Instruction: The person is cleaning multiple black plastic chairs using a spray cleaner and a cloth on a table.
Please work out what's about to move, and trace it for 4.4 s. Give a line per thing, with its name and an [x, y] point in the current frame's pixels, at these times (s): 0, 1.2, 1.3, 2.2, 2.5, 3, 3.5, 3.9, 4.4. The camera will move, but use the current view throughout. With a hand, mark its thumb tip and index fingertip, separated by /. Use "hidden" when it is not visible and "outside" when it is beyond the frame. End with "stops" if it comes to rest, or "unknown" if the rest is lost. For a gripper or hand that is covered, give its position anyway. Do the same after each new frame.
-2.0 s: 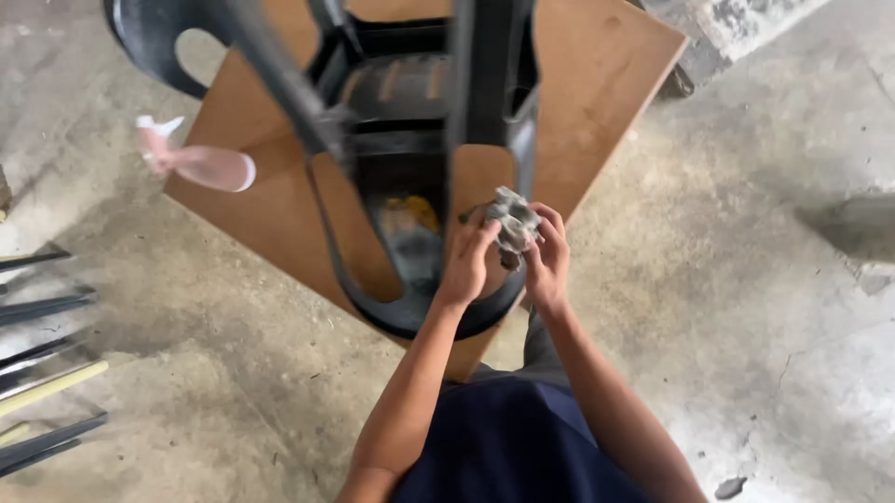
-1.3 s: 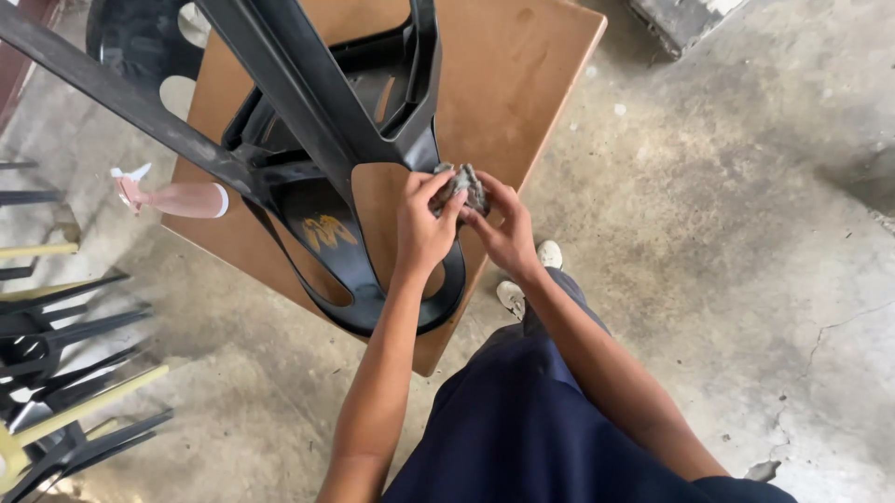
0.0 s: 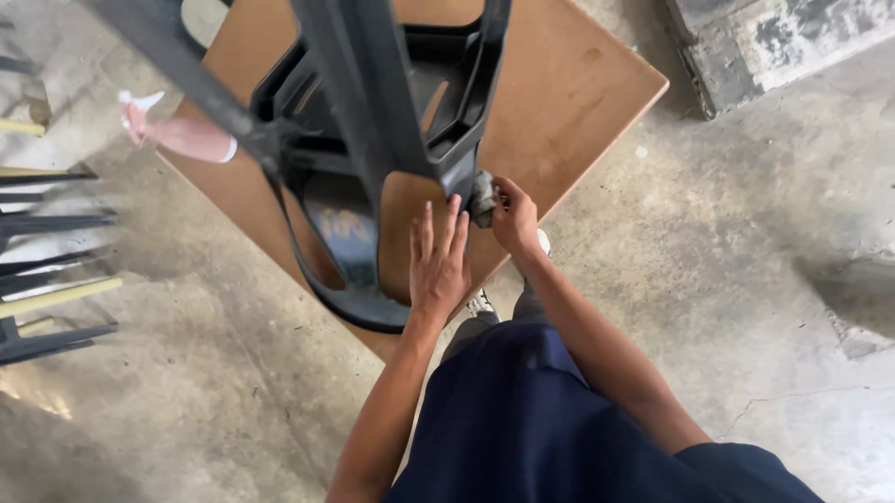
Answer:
black plastic chair with yellow mark: [352, 165] [352, 165] [338, 159] [355, 70] [407, 3] outside outside outside outside
gray cleaning cloth: [484, 198] [520, 178] [501, 181] [549, 81] stops
left hand: [460, 249]/[461, 213] [372, 247]/[350, 232] [382, 257]/[366, 252] [452, 194]/[429, 224] [501, 139]/[472, 171] outside/[559, 22] outside outside outside
right hand: [496, 196]/[492, 179] [535, 180]/[531, 171] [527, 191]/[526, 187] [456, 243]/[468, 225] [507, 203]/[522, 165] [595, 68]/outside outside outside outside

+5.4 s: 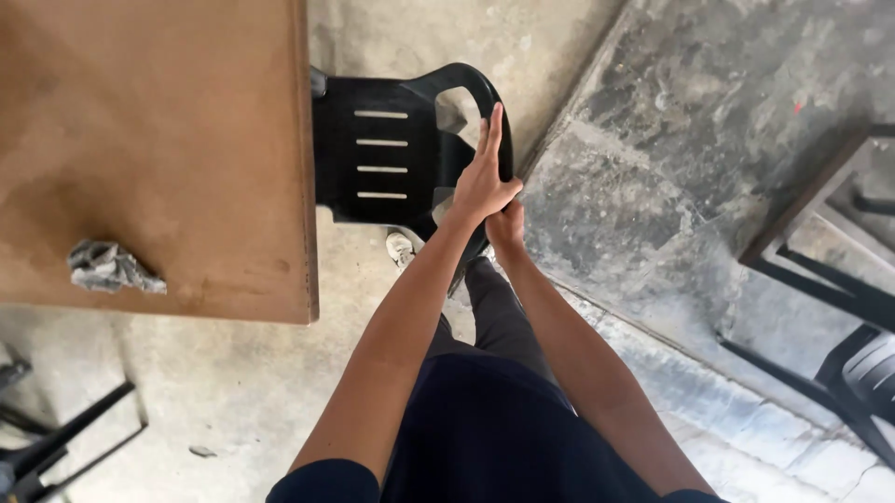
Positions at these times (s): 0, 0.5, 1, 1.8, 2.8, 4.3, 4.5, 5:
black plastic chair with yellow mark: [413, 151] [412, 141] [563, 183] [563, 183] [563, 183] [563, 183] [563, 183] hidden
gray cleaning cloth: [112, 268] [112, 268] [112, 268] [154, 293] outside outside outside outside
left hand: [516, 180]/[492, 100] [509, 177]/[481, 113] [434, 238]/[417, 208] [192, 340]/[176, 324] outside outside outside outside
right hand: [491, 190]/[494, 184] [471, 190]/[480, 180] [436, 236]/[444, 203] [206, 272]/[203, 252] outside outside outside outside

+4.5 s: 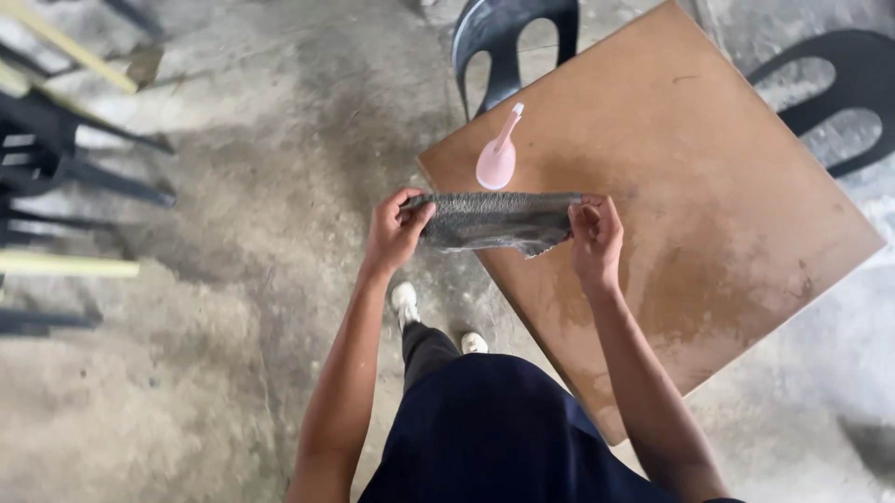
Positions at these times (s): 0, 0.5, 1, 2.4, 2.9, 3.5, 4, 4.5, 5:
gray cleaning cloth: [496, 222] [498, 184] [498, 184] hidden hidden hidden hidden hidden hidden
left hand: [433, 209]/[432, 205] [477, 121]/[475, 87] [531, 328]/[564, 321] outside outside outside outside outside outside
right hand: [574, 207]/[576, 203] [574, 197]/[584, 192] [526, 371]/[544, 370] outside outside outside outside outside outside

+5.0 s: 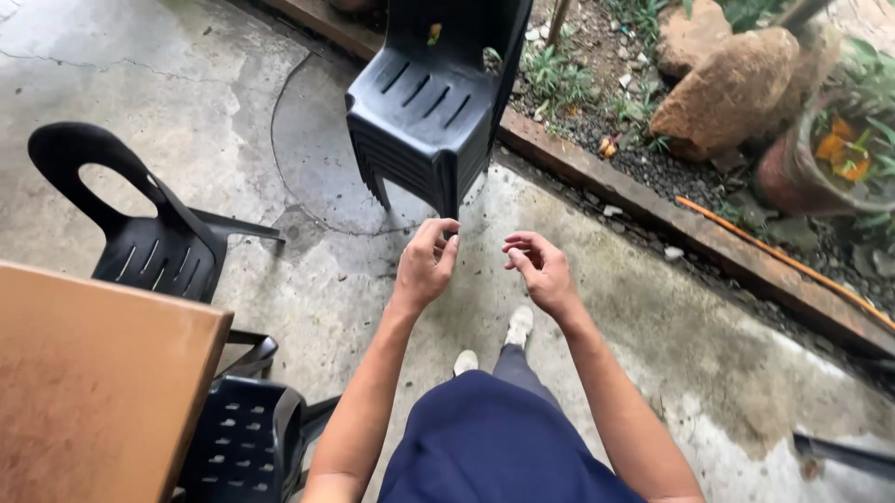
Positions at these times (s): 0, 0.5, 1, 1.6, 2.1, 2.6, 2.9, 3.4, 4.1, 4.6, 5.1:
dusty black plastic chair: [436, 84] [436, 84] [436, 84] [455, 58] [452, 46] [426, 75] [381, 80] [190, 144] outside outside outside
left hand: [456, 238]/[455, 225] [448, 186]/[446, 176] [409, 120]/[407, 112] [403, 100]/[379, 95] [395, 84]/[381, 90] [350, 113]/[346, 124] [302, 134]/[296, 159] [188, 219]/[162, 222] outside outside outside
right hand: [514, 250]/[508, 240] [485, 206]/[480, 198] [485, 164]/[491, 157] [501, 130]/[520, 129] [501, 128]/[512, 127] [484, 136]/[484, 144] [452, 112]/[451, 118] [292, 140]/[296, 125] outside outside outside

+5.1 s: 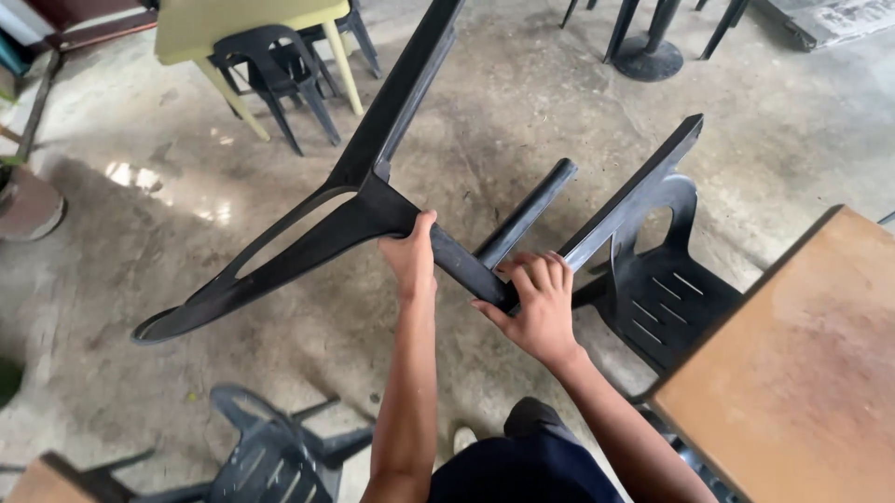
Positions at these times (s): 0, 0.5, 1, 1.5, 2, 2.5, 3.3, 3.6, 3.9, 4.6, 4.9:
dusty black plastic chair: [392, 212] [433, 122] [497, 96] [592, 63] [642, 14] [652, 7] outside outside outside outside outside
left hand: [426, 207]/[413, 213] [459, 97]/[448, 101] [511, 1]/[493, 6] outside outside outside outside outside outside outside outside
right hand: [474, 305]/[502, 271] [534, 205]/[595, 187] [532, 144]/[572, 130] [632, 27]/[680, 6] outside outside outside outside outside outside outside

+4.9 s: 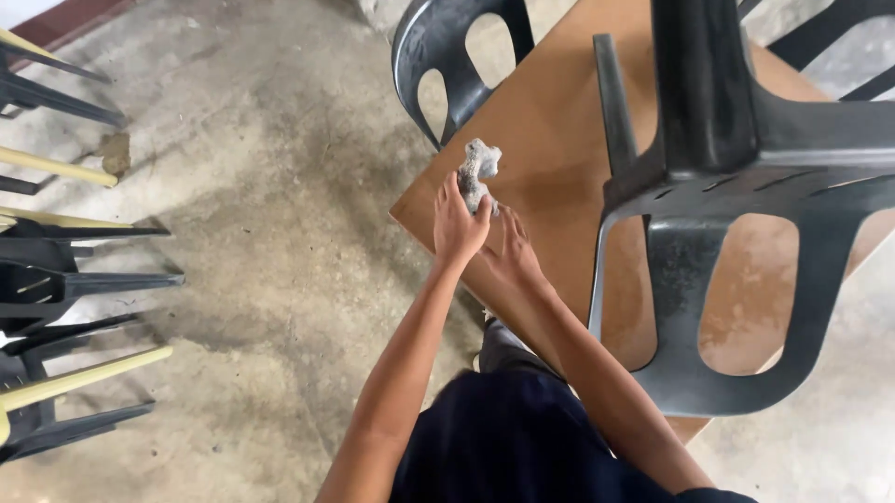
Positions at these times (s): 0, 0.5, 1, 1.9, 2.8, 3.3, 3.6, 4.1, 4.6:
gray cleaning cloth: [477, 176] [490, 189] [495, 265] [715, 416] [808, 336] [864, 327] [877, 352] outside [874, 389]
pink spray bottle: [512, 243] [488, 232] [499, 308] [714, 453] [800, 373] [892, 366] [885, 350] [818, 365] [823, 370]
left hand: [485, 199]/[453, 174] [487, 200]/[472, 204] [502, 223]/[510, 243] [663, 367]/[706, 390] [739, 316]/[760, 327] [791, 292]/[765, 297] [784, 307]/[772, 297] [806, 365]/[823, 307] [825, 373]/[836, 321]
right hand: [480, 247]/[502, 205] [466, 242]/[508, 204] [475, 330]/[519, 289] [722, 466]/[791, 445] [886, 378]/outside [889, 341]/outside [877, 321]/[889, 288] [804, 343]/[813, 300] [788, 381]/[855, 294]

